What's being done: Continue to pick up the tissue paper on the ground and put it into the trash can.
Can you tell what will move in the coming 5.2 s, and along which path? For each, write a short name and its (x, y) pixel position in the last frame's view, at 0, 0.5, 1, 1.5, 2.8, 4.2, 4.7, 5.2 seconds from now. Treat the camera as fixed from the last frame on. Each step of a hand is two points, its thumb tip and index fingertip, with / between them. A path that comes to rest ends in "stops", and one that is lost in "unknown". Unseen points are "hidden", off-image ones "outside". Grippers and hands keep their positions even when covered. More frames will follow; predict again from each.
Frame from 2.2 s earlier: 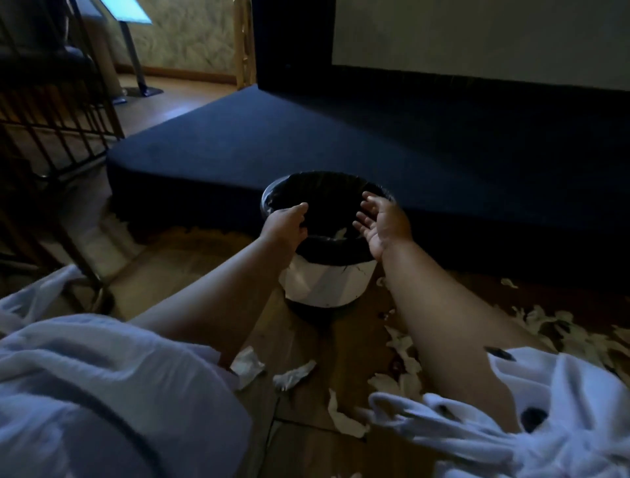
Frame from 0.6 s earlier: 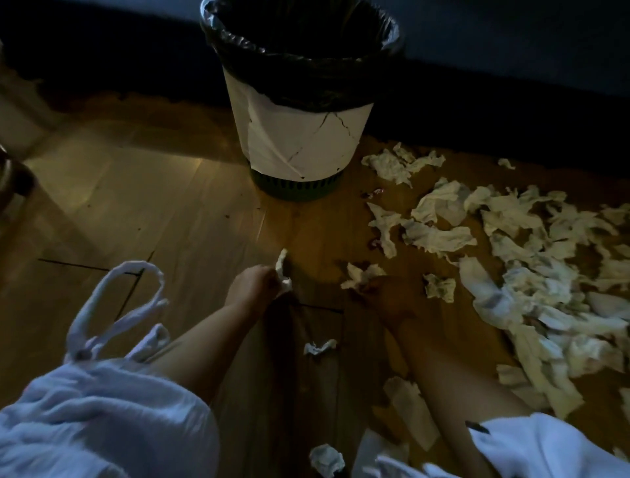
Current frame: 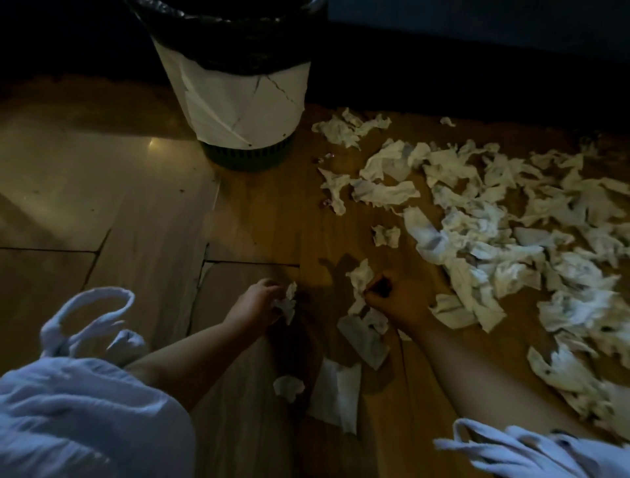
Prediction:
small bunch of white tissue scraps: (287, 304) (294, 372) (324, 366) (349, 401) outside hidden hidden hidden
bunch of folded and torn white tissues: (359, 284) (369, 329) (383, 314) (411, 334) outside hidden hidden hidden
left hand: (279, 306)/(285, 289) (295, 370)/(309, 341) (315, 363)/(325, 345) (348, 387)/(360, 394) outside (382, 229)/(381, 227) unknown
right hand: (364, 295)/(370, 292) (364, 327)/(356, 307) (379, 307)/(380, 293) (396, 325)/(401, 317) outside (392, 286)/(414, 251) (379, 238)/(390, 223) (392, 252)/(387, 251)

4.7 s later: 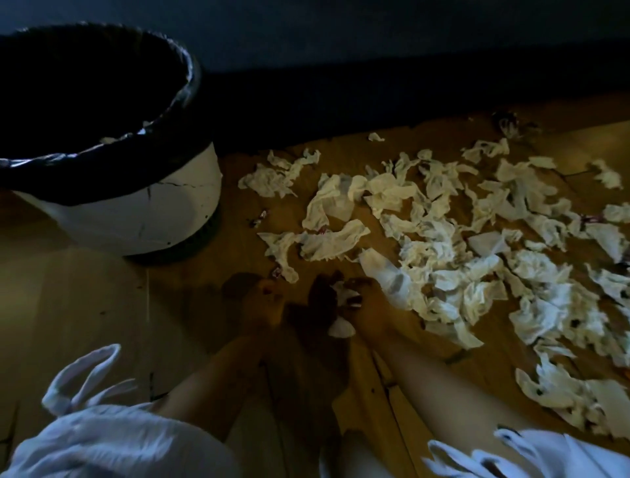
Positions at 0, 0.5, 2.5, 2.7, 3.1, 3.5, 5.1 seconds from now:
tissue bunch with a red wrapper scrap: (332, 242) (332, 242) (324, 268) (313, 242) (150, 72) outside hidden
large bunch of crumpled white tissues: (391, 281) (391, 281) (381, 271) (365, 250) (230, 30) outside hidden
right hand: (341, 307)/(348, 282) (359, 309)/(354, 308) (386, 266)/(397, 258) (372, 230)/(384, 222) outside outside (394, 266)/(401, 249)

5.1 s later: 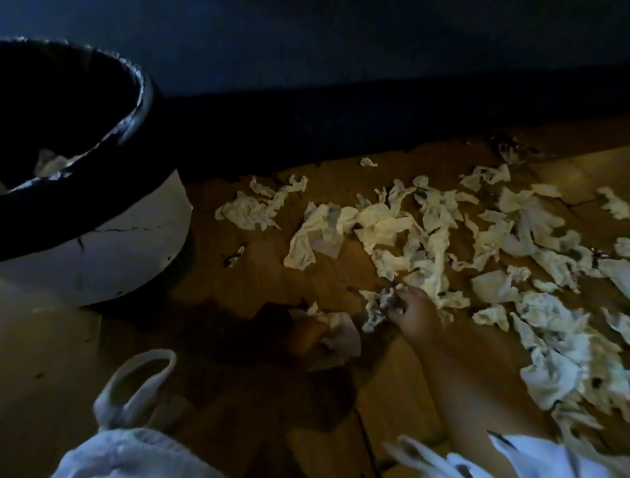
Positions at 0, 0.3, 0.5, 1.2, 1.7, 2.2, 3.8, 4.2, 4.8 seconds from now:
bunch of flat white tissue pieces: hidden (287, 288) (261, 273) (281, 270) (223, 222) outside hidden hidden hidden
bunch of twisted white tissues: (379, 306) (371, 306) (382, 294) (379, 283) (317, 206) (40, 59) hidden hidden hidden
white tissue with a pink candy wrapper: (315, 235) (315, 235) (315, 235) (315, 235) (315, 235) (315, 235) (315, 235) (321, 228) (307, 217)
crumpled white tissue bunch: hidden hidden hidden hidden hidden hidden (375, 262) (374, 276) (361, 220)
right hand: (387, 310)/(395, 289) (380, 308)/(383, 297) (378, 302)/(393, 280) (363, 294)/(364, 292) (298, 220)/(301, 209) (37, 75)/(14, 59) (370, 264)/(374, 258) (373, 282)/(373, 277) (368, 221)/(375, 214)

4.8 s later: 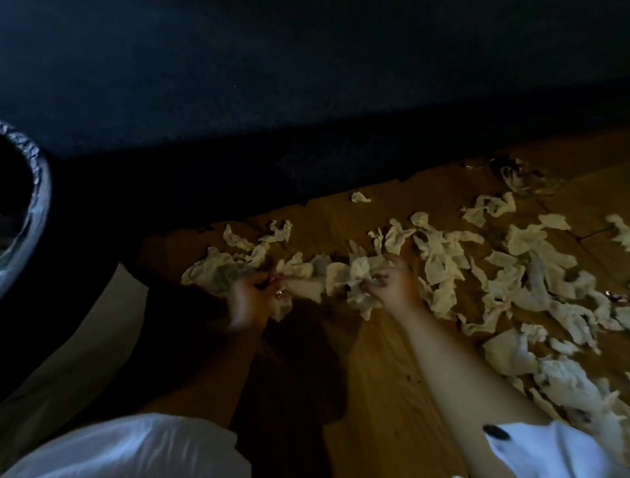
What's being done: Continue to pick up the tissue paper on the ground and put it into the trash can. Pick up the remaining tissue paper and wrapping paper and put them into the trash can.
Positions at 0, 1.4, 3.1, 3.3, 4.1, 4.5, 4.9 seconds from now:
white tissue with a pink candy wrapper: (293, 282) outside hidden hidden hidden hidden hidden
crumpled white tissue bunch: (356, 280) outside hidden hidden hidden hidden hidden
bunch of white tissue pieces: (215, 270) hidden (290, 279) (293, 301) (303, 266) (311, 276) (311, 282)
bunch of torn white tissue strips: hidden hidden hidden (337, 281) (393, 266) (386, 265) (425, 291)
left hand: (279, 283)/(276, 277) outside (289, 294)/(278, 271) (293, 288)/(296, 286) (308, 278)/(303, 245) (314, 285)/(311, 280) (321, 277)/(312, 273)
right hand: (365, 283)/(372, 270) outside unknown

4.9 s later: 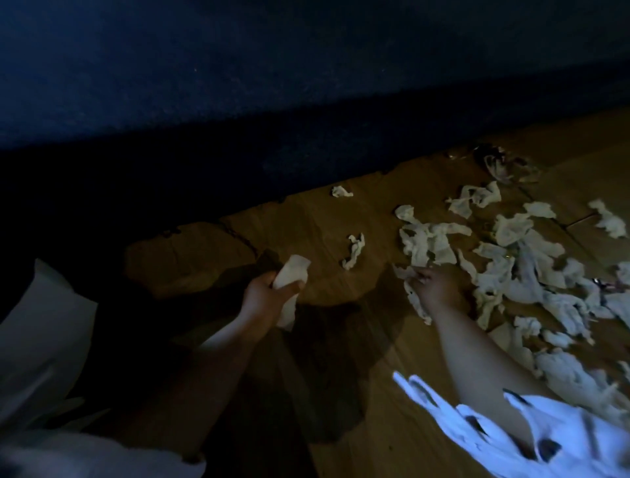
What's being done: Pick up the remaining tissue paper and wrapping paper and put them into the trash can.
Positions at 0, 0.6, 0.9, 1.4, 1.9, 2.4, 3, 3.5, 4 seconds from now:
bunch of white tissue pieces: (290, 286) (226, 232) outside hidden hidden hidden hidden hidden hidden
bunch of torn white tissue strips: (413, 289) (302, 223) outside outside hidden hidden hidden hidden hidden
bunch of small white tissue scraps: (353, 250) (353, 250) (353, 250) (353, 250) (353, 250) (353, 250) (369, 265) (467, 340) (503, 345)
wad of white tissue sheets: (505, 348) (505, 348) (505, 348) (505, 348) (505, 348) (505, 348) (511, 344) (512, 363) (603, 451)
left hand: (301, 280)/(291, 276) (245, 220)/(233, 229) outside unknown
right hand: (406, 278)/(412, 271) (296, 215)/(302, 204) outside outside (41, 173)/(4, 150) (419, 281)/(413, 275) (503, 352)/(527, 339) (533, 371)/(523, 364) outside

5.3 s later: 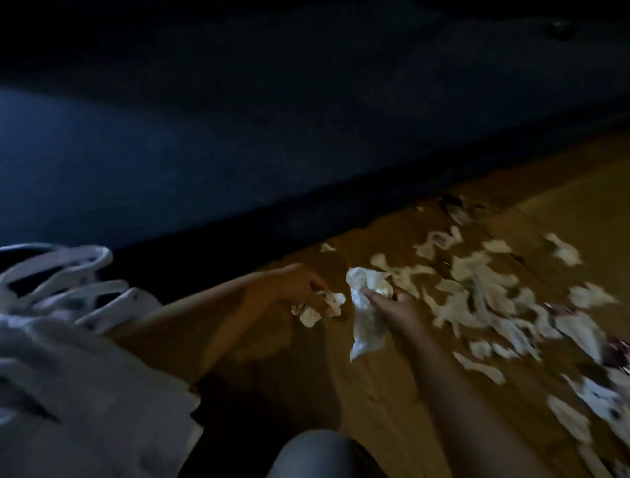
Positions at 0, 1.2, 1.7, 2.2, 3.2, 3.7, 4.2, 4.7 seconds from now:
small white tissue scrap: hidden hidden (304, 349) (333, 364) (303, 360) (38, 301) hidden hidden
narrow white tissue strip: (479, 368) (479, 368) (479, 368) (444, 400) (374, 370) (84, 283) outside hidden
left hand: (337, 309)/(337, 296) (53, 274)/(50, 268) (310, 334)/(303, 313) (339, 360)/(341, 354) (301, 360)/(303, 348) (40, 313)/(25, 301) outside (325, 305)/(323, 301)
right hand: (360, 288)/(370, 291) (143, 254)/(133, 254) (372, 324)/(365, 322) (432, 400)/(449, 364) (362, 369)/(362, 363) (65, 283)/(64, 276) outside (349, 303)/(343, 295)

